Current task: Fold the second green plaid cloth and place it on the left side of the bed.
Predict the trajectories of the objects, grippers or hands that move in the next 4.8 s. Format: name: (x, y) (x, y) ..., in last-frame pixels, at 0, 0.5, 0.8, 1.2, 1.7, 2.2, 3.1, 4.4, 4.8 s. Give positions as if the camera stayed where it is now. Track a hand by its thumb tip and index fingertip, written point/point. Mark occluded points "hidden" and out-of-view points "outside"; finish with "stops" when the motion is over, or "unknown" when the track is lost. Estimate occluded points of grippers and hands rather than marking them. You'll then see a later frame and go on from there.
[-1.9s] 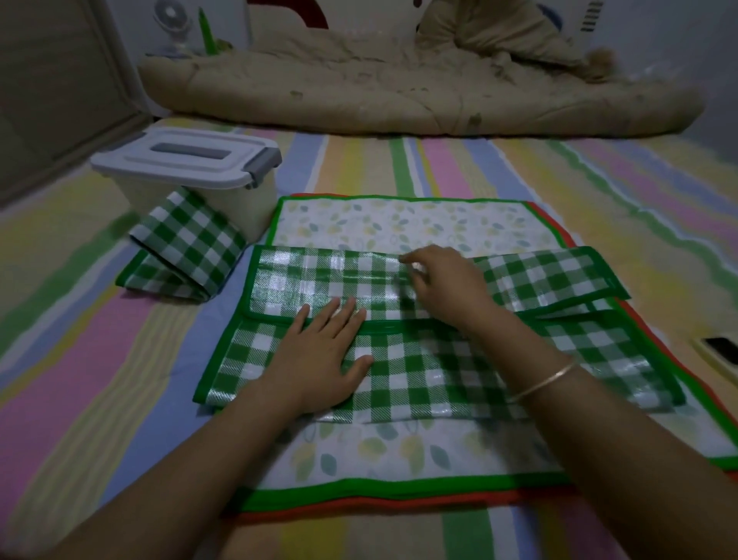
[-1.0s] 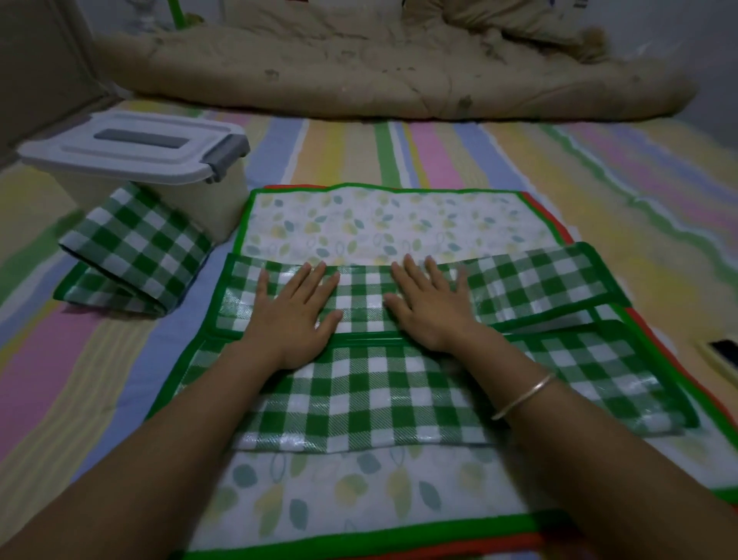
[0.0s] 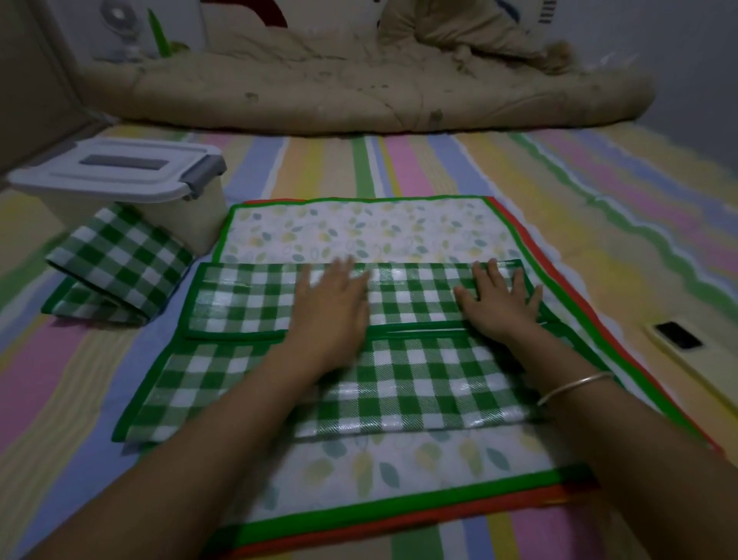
green plaid cloth: (378, 337) (352, 335) (362, 322) (372, 338) (373, 342) (381, 313) (370, 318) (372, 315) (380, 319)
left hand: (366, 295)/(370, 258) (431, 336)/(437, 306) (429, 391)/(430, 356) (401, 442)/(402, 406) (335, 414)/(345, 382) (340, 289)/(349, 264) (335, 295)/(349, 270) (397, 327)/(402, 283) (393, 340)/(388, 291)
right hand: (457, 284)/(476, 260) (463, 328)/(459, 292) (462, 327)/(457, 294) (438, 328)/(424, 292) (380, 348)/(370, 327) (396, 219)/(402, 251) (396, 299)/(393, 268) (396, 309)/(391, 274) (396, 306)/(393, 275)

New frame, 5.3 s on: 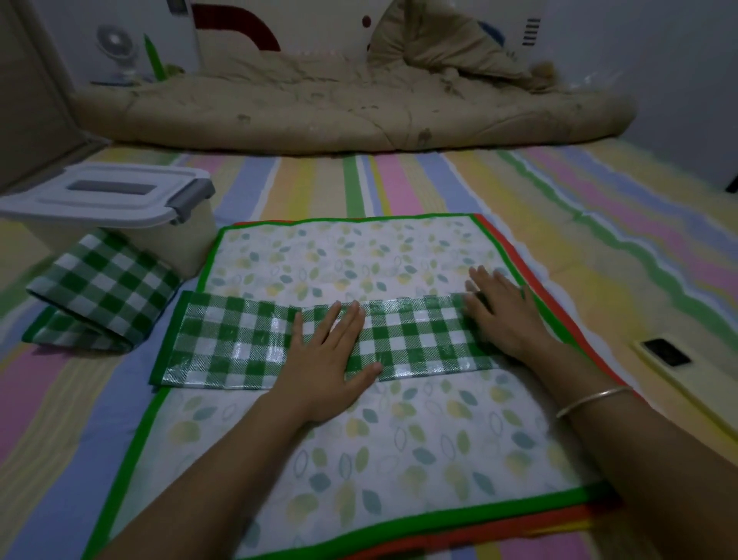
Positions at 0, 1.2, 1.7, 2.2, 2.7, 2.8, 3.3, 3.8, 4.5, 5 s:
green plaid cloth: (375, 341) (396, 358) (359, 363) (285, 378) (286, 377) (283, 380) (295, 381) (298, 376) (278, 379) (230, 372)
left hand: (379, 361)/(362, 304) (403, 386)/(390, 333) (322, 346)/(338, 337) (221, 354)/(214, 357) (217, 366)/(196, 333) (211, 352)/(193, 301) (293, 381)/(299, 332) (299, 399)/(300, 330) (311, 415)/(306, 334) (189, 342)/(213, 313)
right hand: (465, 292)/(470, 269) (458, 343)/(454, 352) (387, 345)/(379, 296) (311, 404)/(310, 350) (320, 357)/(318, 317) (320, 360)/(320, 320) (320, 367)/(321, 323) (390, 335)/(393, 305) (293, 340)/(309, 314) (176, 415)/(229, 350)

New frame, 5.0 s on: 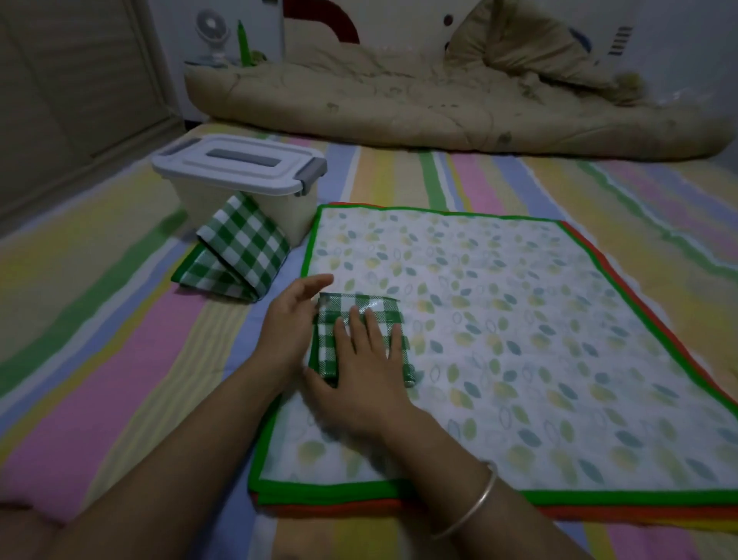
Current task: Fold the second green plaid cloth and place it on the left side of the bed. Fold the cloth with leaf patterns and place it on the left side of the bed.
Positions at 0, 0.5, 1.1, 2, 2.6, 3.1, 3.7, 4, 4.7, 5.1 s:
green plaid cloth: (360, 329) (365, 341) (326, 239) (230, 243) (233, 234) (229, 230) (231, 238) stops
leaf-patterned cloth with green trim: (461, 318) (461, 318) (461, 318) (461, 318) (461, 318) (461, 318) (461, 318) (461, 318) (460, 317) (457, 334)
left hand: (308, 301)/(332, 278) (340, 346)/(341, 303) (268, 227)/(283, 223) (197, 248)/(187, 221) (208, 242)/(185, 218) (202, 227)/(184, 205) (367, 346)/(379, 337) (454, 491)/(427, 408) (490, 469)/(441, 434) (427, 442)/(404, 432)
right hand: (307, 359)/(339, 313) (410, 318)/(411, 297) (349, 251)/(337, 252) (247, 244)/(257, 261) (223, 284)/(233, 247) (247, 281)/(250, 244) (394, 340)/(386, 316) (474, 506)/(449, 389) (516, 447)/(516, 454) (526, 404)/(516, 405)

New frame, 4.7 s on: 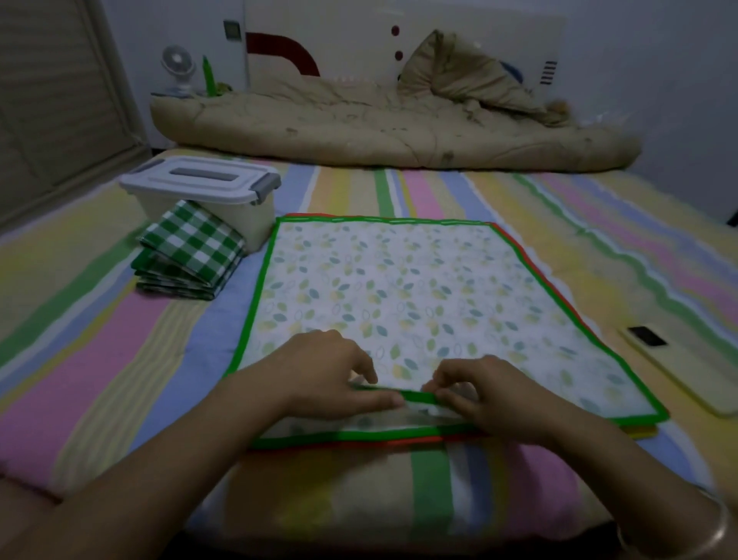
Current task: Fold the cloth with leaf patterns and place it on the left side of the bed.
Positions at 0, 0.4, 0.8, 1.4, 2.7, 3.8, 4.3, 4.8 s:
leaf-patterned cloth with green trim: (404, 306) (401, 320) (395, 320) (399, 322) (406, 318) (407, 314) (401, 311) (401, 312)
left hand: (401, 399)/(372, 387) (354, 386)/(340, 386) (352, 326)/(320, 313) (343, 348)/(328, 340) (350, 361)/(318, 341) (324, 367)/(311, 318) (323, 353)/(307, 318) (392, 297)/(391, 290)
right hand: (431, 390)/(431, 396) (426, 346)/(420, 349) (428, 301)/(424, 287) (497, 314)/(516, 296) (496, 337)/(494, 309) (425, 376)/(426, 331) (485, 341)/(488, 315) (410, 257)/(404, 241)

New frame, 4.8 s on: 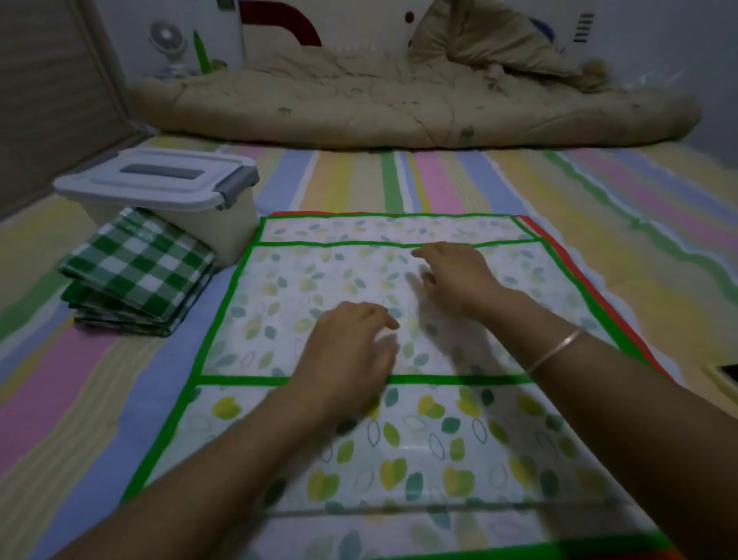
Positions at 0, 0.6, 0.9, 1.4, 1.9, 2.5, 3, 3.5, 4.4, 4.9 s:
leaf-patterned cloth with green trim: (409, 352) (405, 344) (408, 349) (409, 374) (420, 369) (425, 378) (414, 378) (404, 379) stops
left hand: (397, 334)/(397, 320) (391, 356)/(391, 331) (393, 359)/(390, 329) (352, 311)/(361, 289) (331, 310)/(351, 285) (380, 332)/(386, 317) (371, 365)/(383, 323) (364, 336)/(345, 285) (366, 352)/(346, 301) (307, 321)/(282, 296)
right hand: (422, 270)/(415, 248) (422, 251)/(414, 222) (435, 220)/(432, 211) (458, 304)/(446, 295) (513, 318)/(493, 299) (510, 338)/(479, 333) (451, 339)/(453, 298) (450, 348)/(453, 314) (411, 330)/(420, 295) (491, 327)/(515, 295)

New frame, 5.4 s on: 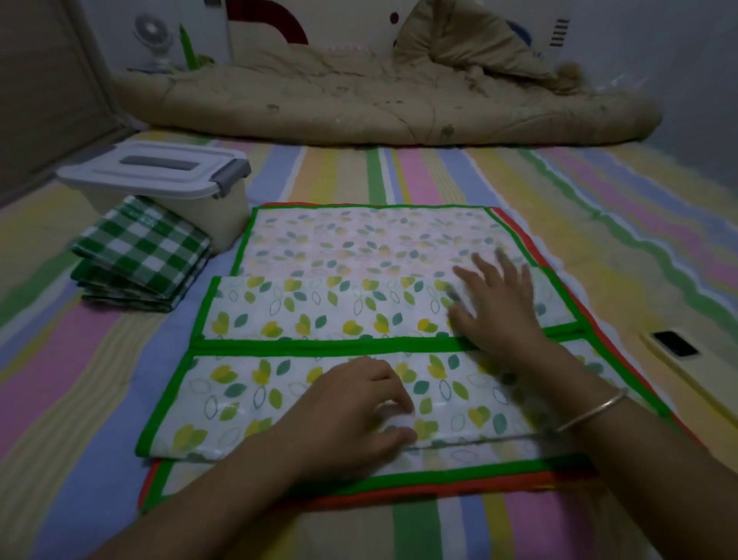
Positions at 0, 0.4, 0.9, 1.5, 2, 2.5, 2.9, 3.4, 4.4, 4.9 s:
leaf-patterned cloth with green trim: (386, 346) (383, 350) (399, 310) (386, 317) (402, 317) (377, 319) (385, 318) (392, 319) (402, 317) (440, 321)
left hand: (424, 429)/(418, 404) (388, 459)/(393, 427) (388, 270)/(389, 266) (370, 283)/(367, 284) (401, 305)/(399, 264) (273, 290)/(271, 260) (369, 324)/(367, 291) (374, 330)/(370, 295) (382, 329)/(383, 290) (441, 349)/(423, 302)
right hand: (448, 299)/(455, 264) (406, 329)/(383, 330) (391, 246)/(402, 283) (404, 288)/(402, 266) (406, 294)/(397, 269) (404, 297)/(398, 270) (405, 296)/(401, 269) (481, 287)/(488, 265) (463, 321)/(457, 326) (504, 307)/(498, 305)

